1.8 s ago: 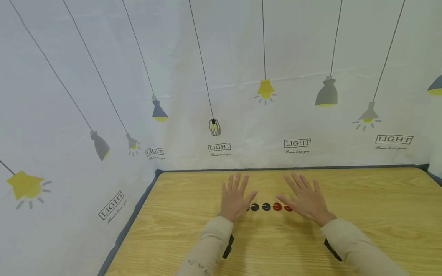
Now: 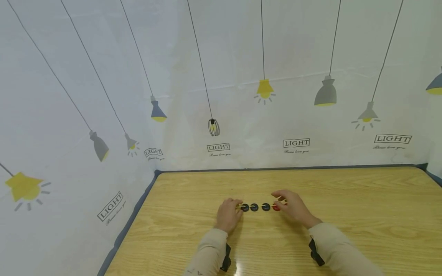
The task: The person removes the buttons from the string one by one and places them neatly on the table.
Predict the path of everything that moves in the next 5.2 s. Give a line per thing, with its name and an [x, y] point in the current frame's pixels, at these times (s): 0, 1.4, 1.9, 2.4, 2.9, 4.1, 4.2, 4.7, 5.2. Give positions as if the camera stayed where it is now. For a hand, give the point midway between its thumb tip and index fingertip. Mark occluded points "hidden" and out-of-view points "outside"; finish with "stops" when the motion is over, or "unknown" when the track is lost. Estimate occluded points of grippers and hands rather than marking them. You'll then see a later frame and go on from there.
black button: [244, 207] [248, 208] [249, 207] [251, 206] [253, 205] [253, 204] [253, 204] [251, 204] [242, 202]
yellow string: [260, 206] [249, 204] [248, 204] [247, 203] [248, 203] [256, 206] [256, 206] [254, 206] [252, 204]
left hand: [242, 203] [246, 201] [247, 198] [245, 198] [246, 201] [254, 201] [254, 201] [252, 200] [244, 198]
right hand: [272, 195] [250, 202] [249, 202] [250, 202] [251, 201] [253, 200] [253, 200] [255, 201] [256, 201]

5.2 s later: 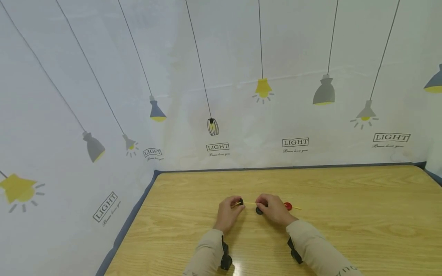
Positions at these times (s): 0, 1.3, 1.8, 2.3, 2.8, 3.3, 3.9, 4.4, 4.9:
black button: [241, 202] [224, 204] stops
left hand: [243, 198] [227, 201] [229, 203] [229, 201] [242, 198] [254, 202] [253, 198] [252, 199] [256, 202]

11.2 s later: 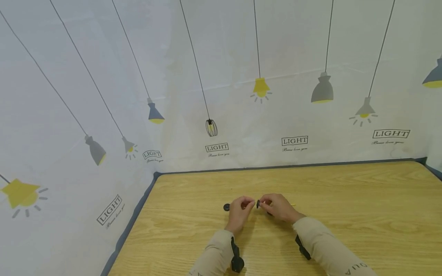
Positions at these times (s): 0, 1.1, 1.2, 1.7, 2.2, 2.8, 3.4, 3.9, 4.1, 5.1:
black button: [258, 204] [259, 202] [259, 202] [254, 201] [241, 196] [227, 199] [219, 201] [218, 207] stops
left hand: [254, 198] [258, 198] [258, 197] [256, 197] [243, 192] [230, 195] [222, 197] [221, 203] stops

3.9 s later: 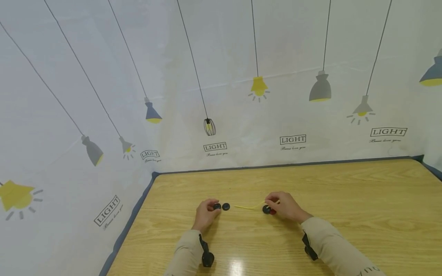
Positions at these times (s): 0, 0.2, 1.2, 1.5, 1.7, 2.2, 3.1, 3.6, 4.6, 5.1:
yellow string: [251, 208] [251, 208] [251, 207] [251, 207] [251, 208] [255, 211] [261, 204] [259, 202] [263, 205] [263, 204]
left hand: [220, 202] [220, 203] [218, 203] [219, 200] [225, 198] [247, 199] [257, 199] [252, 199] [260, 200] [259, 200]

